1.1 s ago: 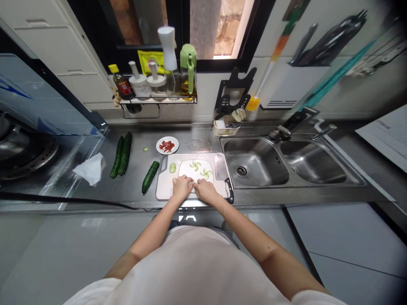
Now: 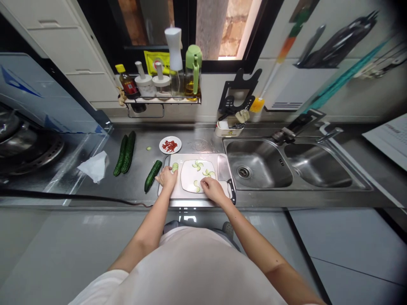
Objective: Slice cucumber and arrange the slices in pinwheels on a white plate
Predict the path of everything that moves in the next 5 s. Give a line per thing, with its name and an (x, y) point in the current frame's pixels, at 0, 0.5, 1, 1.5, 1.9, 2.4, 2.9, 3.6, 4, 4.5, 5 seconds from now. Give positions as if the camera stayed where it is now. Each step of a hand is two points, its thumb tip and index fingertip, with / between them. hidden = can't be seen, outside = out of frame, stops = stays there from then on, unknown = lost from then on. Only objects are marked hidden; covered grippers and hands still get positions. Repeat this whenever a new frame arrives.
thin cucumber slice: (175, 167) (178, 169) (194, 170) (195, 168) (196, 169) (195, 170) (197, 172) (196, 169) (196, 171) (197, 177) (196, 182)
left hand: (176, 170)/(171, 169) (179, 167)/(177, 166) (194, 170)/(190, 166) (198, 171)/(193, 165) (192, 164)/(200, 172) (194, 163)/(198, 173) (196, 170)/(198, 167) (199, 172)/(196, 163) (198, 173)/(196, 167) (196, 179)/(194, 177) (195, 184)/(194, 183)
right hand: (203, 182)/(201, 185) (203, 181)/(200, 182) (198, 169)/(196, 166) (197, 169)/(196, 171) (199, 165)/(199, 168) (198, 167)/(198, 170) (199, 169)/(199, 172) (198, 170)/(200, 173) (199, 171)/(200, 173) (200, 177)/(200, 177) (200, 182)/(199, 182)

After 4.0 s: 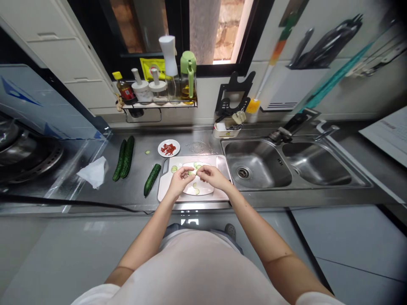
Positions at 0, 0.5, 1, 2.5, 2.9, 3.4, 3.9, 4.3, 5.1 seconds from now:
thin cucumber slice: (194, 173) (196, 179) (195, 184) (197, 186) (196, 184) (196, 183) (196, 184) (197, 185) (193, 186)
left hand: (196, 175)/(194, 170) (195, 181)/(193, 179) (194, 187)/(193, 185) (196, 192)/(196, 191) (197, 191)/(196, 191) (197, 190)/(196, 191) (197, 191)/(197, 191) (197, 191)/(197, 190) (174, 170)/(170, 166)
right hand: (197, 173)/(198, 176) (199, 179)/(199, 179) (199, 184)/(198, 184) (199, 185)/(199, 185) (199, 186)/(198, 187) (200, 187)/(198, 188) (200, 187)/(198, 188) (200, 185)/(199, 187) (202, 182)/(199, 184)

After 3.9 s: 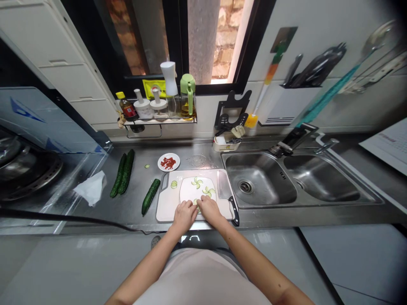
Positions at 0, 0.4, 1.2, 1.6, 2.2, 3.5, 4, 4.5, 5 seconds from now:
thin cucumber slice: (174, 184) (174, 184) (174, 184) (173, 184) (173, 183) (175, 186) (186, 187) stops
left hand: (197, 209)/(197, 209) (197, 210)/(197, 208) (173, 186)/(169, 181) (174, 183)/(172, 181) (172, 182)/(172, 180) (174, 184)/(174, 179) (186, 189)/(186, 181) (183, 184)/(190, 190) (186, 188)/(185, 180)
right hand: (200, 205)/(198, 205) (200, 203)/(199, 204) (202, 199)/(199, 201) (196, 203)/(193, 204) (200, 200)/(197, 202) (200, 197)/(197, 198) (190, 189)/(187, 188) (191, 186)/(190, 187) (192, 190)/(191, 190)

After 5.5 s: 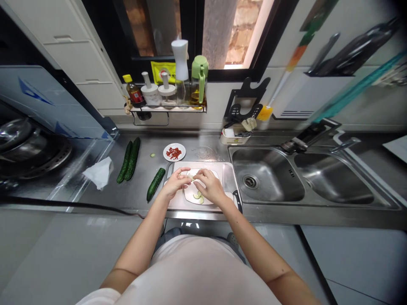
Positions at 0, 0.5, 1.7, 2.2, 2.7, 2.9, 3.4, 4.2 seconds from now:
left hand: (194, 179)/(190, 169) (193, 179)/(191, 169) (187, 181)/(192, 172) (188, 180)/(189, 174) (188, 180)/(190, 176) (188, 180)/(190, 176) (188, 180)/(191, 177) (177, 175)/(179, 172)

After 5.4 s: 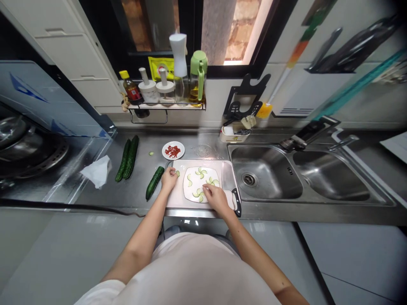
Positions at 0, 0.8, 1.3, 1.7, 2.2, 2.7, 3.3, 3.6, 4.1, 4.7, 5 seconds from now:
thin cucumber slice: (177, 174) (192, 179) (193, 179) (192, 176) (190, 177) stops
left hand: (176, 174)/(175, 170) (192, 179)/(189, 171) (189, 172)/(196, 178) (190, 179)/(190, 171) (189, 179)/(187, 175) (188, 180)/(186, 178) (186, 181)/(186, 178) (186, 180)/(186, 178) (187, 180)/(187, 178) (187, 184)/(191, 183) (187, 185)/(191, 183)
right hand: (205, 188)/(202, 187) (195, 176)/(194, 176) (195, 174)/(195, 176) (195, 176)/(195, 178) (192, 175)/(193, 177) (192, 177)/(192, 178) stops

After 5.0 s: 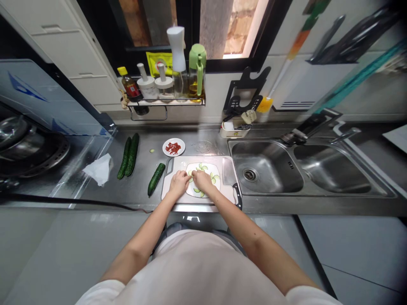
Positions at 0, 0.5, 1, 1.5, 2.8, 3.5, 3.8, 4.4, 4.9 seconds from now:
left hand: (188, 180)/(192, 179) (188, 179)/(191, 179) (188, 179)/(191, 179) (189, 179)/(192, 178) (195, 191)/(200, 192) (192, 186)/(197, 184) (187, 175)/(190, 173) (164, 153)/(164, 151) (165, 147)/(167, 145)
right hand: (194, 175)/(193, 176) (196, 175)/(195, 176) (198, 177)/(196, 177) (201, 177)/(199, 176) (206, 191)/(201, 191) (207, 187)/(203, 186) (210, 187)/(206, 186) (215, 182)/(210, 181) (217, 178)/(213, 178)

